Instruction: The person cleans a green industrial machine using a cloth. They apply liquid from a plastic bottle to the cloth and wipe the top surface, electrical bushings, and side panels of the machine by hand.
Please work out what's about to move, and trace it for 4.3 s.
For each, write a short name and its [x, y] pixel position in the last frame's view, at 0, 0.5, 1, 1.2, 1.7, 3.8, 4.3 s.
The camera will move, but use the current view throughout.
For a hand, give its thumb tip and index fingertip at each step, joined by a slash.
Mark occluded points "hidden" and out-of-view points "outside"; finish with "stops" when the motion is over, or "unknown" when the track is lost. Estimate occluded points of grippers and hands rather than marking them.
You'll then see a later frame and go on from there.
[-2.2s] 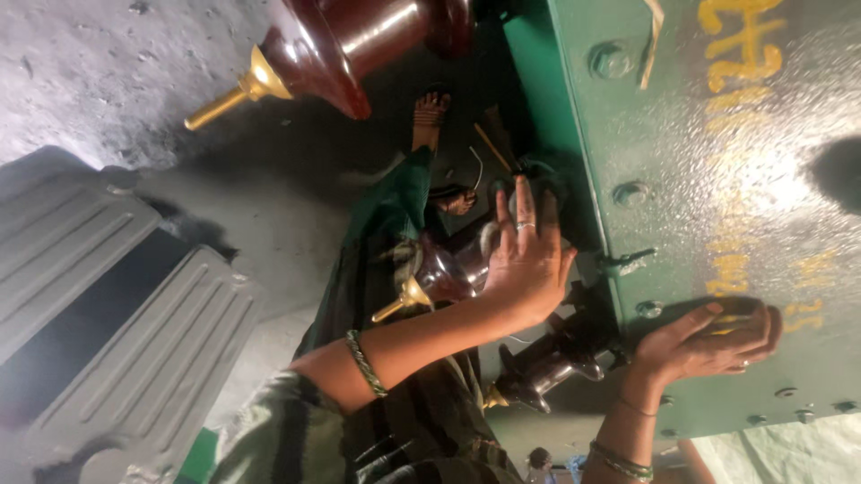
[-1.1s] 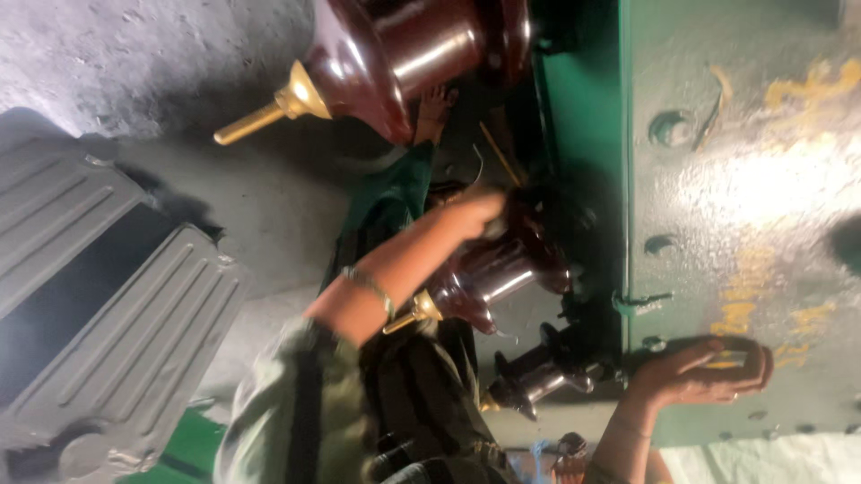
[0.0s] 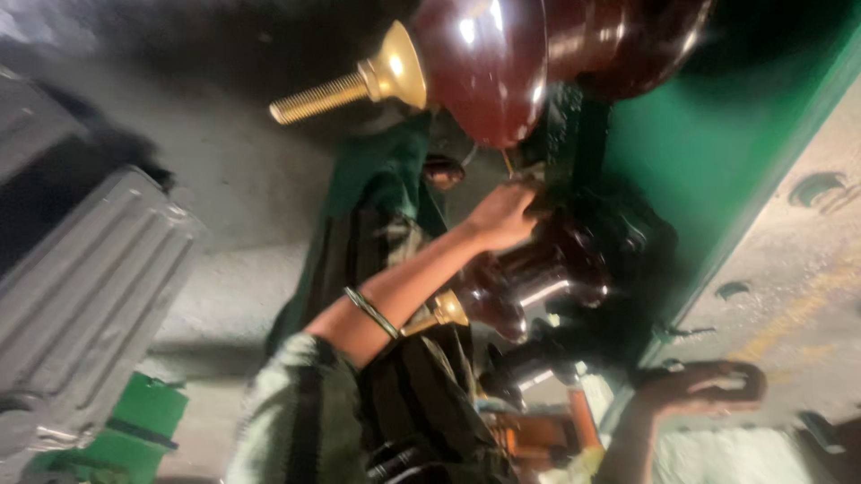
grey cleaning cloth: [535, 198] hidden hidden hidden [547, 186] [574, 256] [517, 305]
left hand: [536, 221]/[532, 203] [595, 247]/[581, 252] [556, 216]/[548, 224] [565, 236]/[560, 239] [564, 214]/[567, 206] [597, 276]/[595, 278] [518, 317]/[504, 311]
right hand: [734, 368]/[744, 367] [729, 375]/[767, 390] [704, 352]/[757, 378] [710, 360]/[756, 382] [715, 374]/[740, 384] [729, 378]/[755, 382] [672, 411]/[703, 424]

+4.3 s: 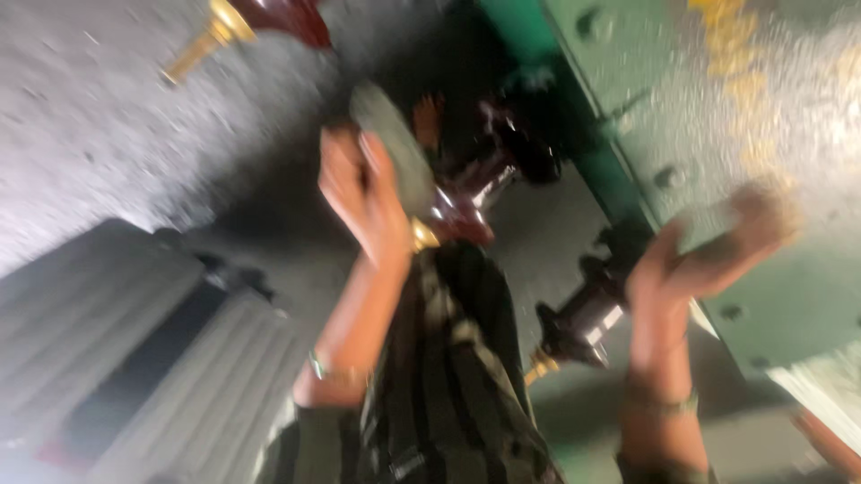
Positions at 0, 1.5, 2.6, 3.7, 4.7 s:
grey cleaning cloth: [393, 145] [520, 218] [504, 193] [522, 296] [562, 235]
left hand: [394, 151]/[395, 163] [449, 251]/[421, 220] [405, 252]/[396, 232] [408, 253]/[412, 221] [415, 251]/[410, 217]
right hand: [677, 212]/[717, 200] [552, 174]/[553, 146] [404, 167]/[432, 171] [480, 242]/[497, 242] [536, 230]/[550, 216]

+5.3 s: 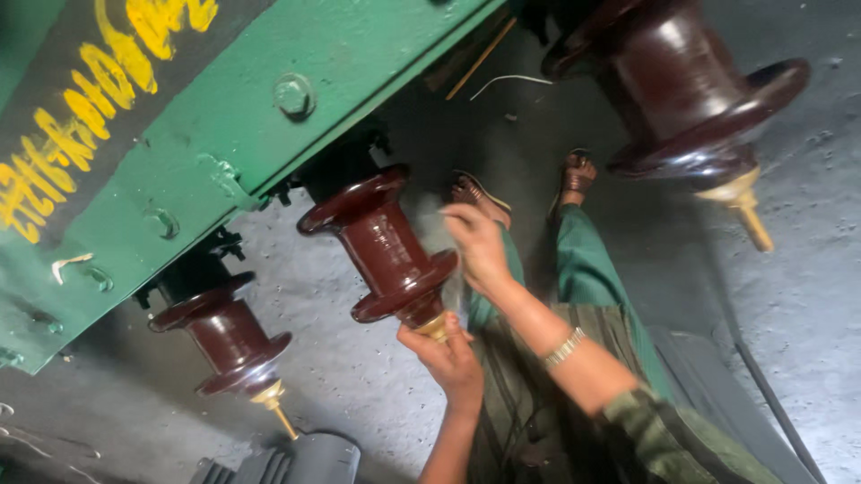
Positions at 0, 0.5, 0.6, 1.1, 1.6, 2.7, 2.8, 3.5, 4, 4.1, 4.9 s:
grey cleaning cloth: [439, 231] [647, 117] [712, 239] [780, 172] [665, 311] [614, 237] [844, 101] outside hidden hidden hidden
left hand: [451, 316]/[422, 311] [447, 317]/[423, 315] [444, 319]/[420, 317] [440, 313]/[417, 313] [435, 308]/[410, 311] [444, 306]/[410, 306] [450, 308]/[416, 305] [454, 306]/[418, 311] [457, 309]/[421, 314] [460, 311]/[422, 316] [750, 170]/[715, 197]
right hand: [452, 219]/[450, 211] [626, 194]/[630, 168] [626, 190]/[643, 171] [660, 162]/[646, 163] [722, 238]/[723, 210] [696, 199]/[698, 185] outside outside [633, 146]/[626, 136] [603, 162]/[623, 137] [586, 189]/[620, 135]

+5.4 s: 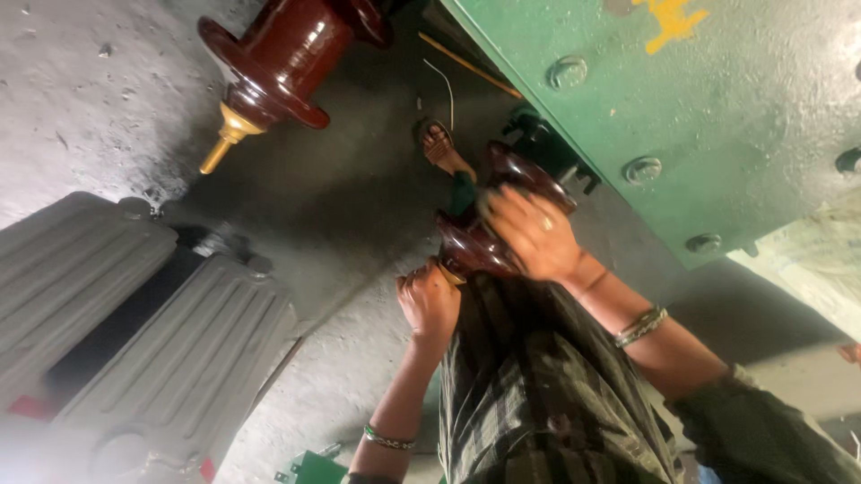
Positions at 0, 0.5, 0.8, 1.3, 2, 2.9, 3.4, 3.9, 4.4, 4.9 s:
grey cleaning cloth: [484, 204] [494, 198] [529, 219] [505, 173] [513, 152] [574, 225] [599, 256] [530, 249] [442, 240] [499, 229]
left hand: [443, 275]/[438, 272] [441, 275]/[440, 274] [443, 277]/[441, 272] [445, 269]/[442, 267] [448, 273]/[444, 272] [435, 285]/[428, 273] [445, 282]/[440, 274] [453, 272]/[444, 273] [454, 297]/[442, 269] [380, 325]/[376, 314]
right hand: [501, 233]/[483, 211] [502, 225]/[486, 198] [541, 243]/[532, 218] [517, 201]/[499, 180] [524, 193]/[513, 163] [499, 212]/[499, 206] [616, 273]/[606, 261] [477, 201]/[484, 198] [450, 282]/[433, 257] [461, 246]/[474, 232]

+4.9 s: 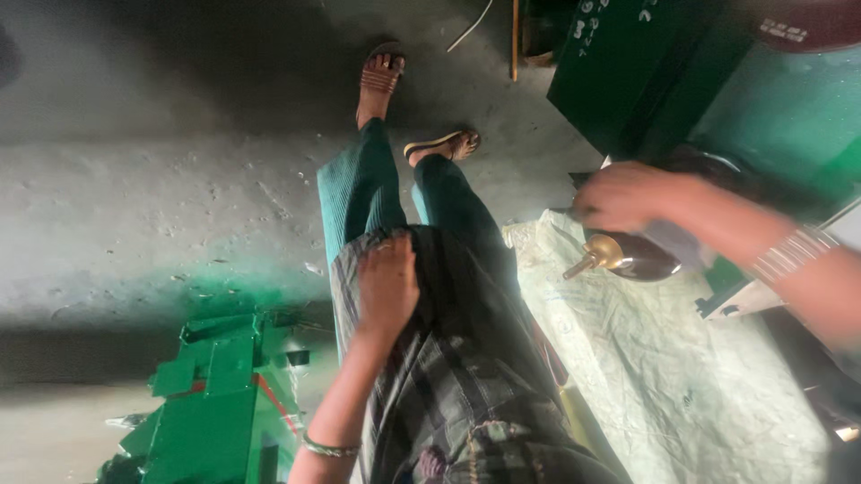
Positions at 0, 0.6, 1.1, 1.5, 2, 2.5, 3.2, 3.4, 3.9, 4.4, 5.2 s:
grey cleaning cloth: [669, 242] [623, 327] [597, 375] [636, 393] outside outside outside outside outside outside outside
left hand: [415, 256]/[410, 239] [391, 235]/[394, 230] [442, 257]/[442, 250] [585, 336]/[579, 326] outside outside outside outside outside outside outside
right hand: [587, 226]/[586, 216] [600, 278]/[594, 262] [625, 373]/[629, 354] [679, 383]/[683, 365] outside outside outside outside outside outside outside

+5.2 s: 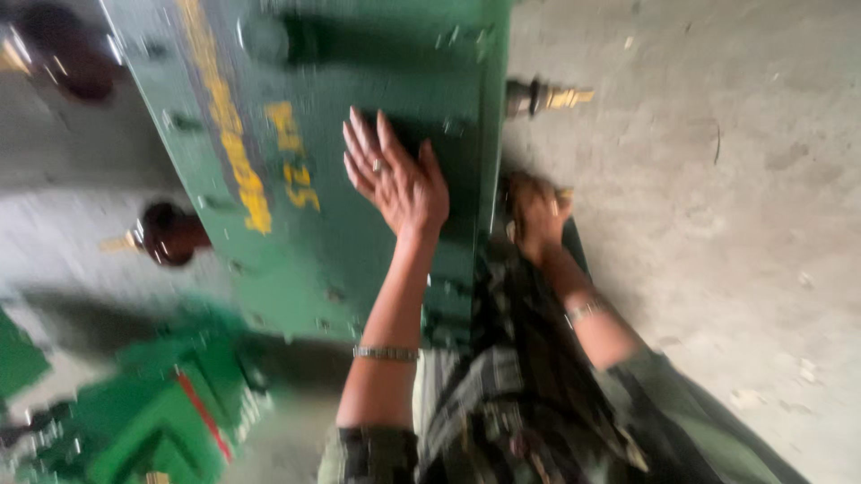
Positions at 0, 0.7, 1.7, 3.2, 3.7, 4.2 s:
grey cleaning cloth: [515, 208] [528, 189] [528, 185] [573, 104] [544, 88] [536, 86]
right hand: [515, 209]/[519, 179] [509, 169]/[519, 152] [516, 193]/[517, 163] [573, 148]/[572, 110] [541, 65]/[550, 29] [521, 91]/[530, 53]

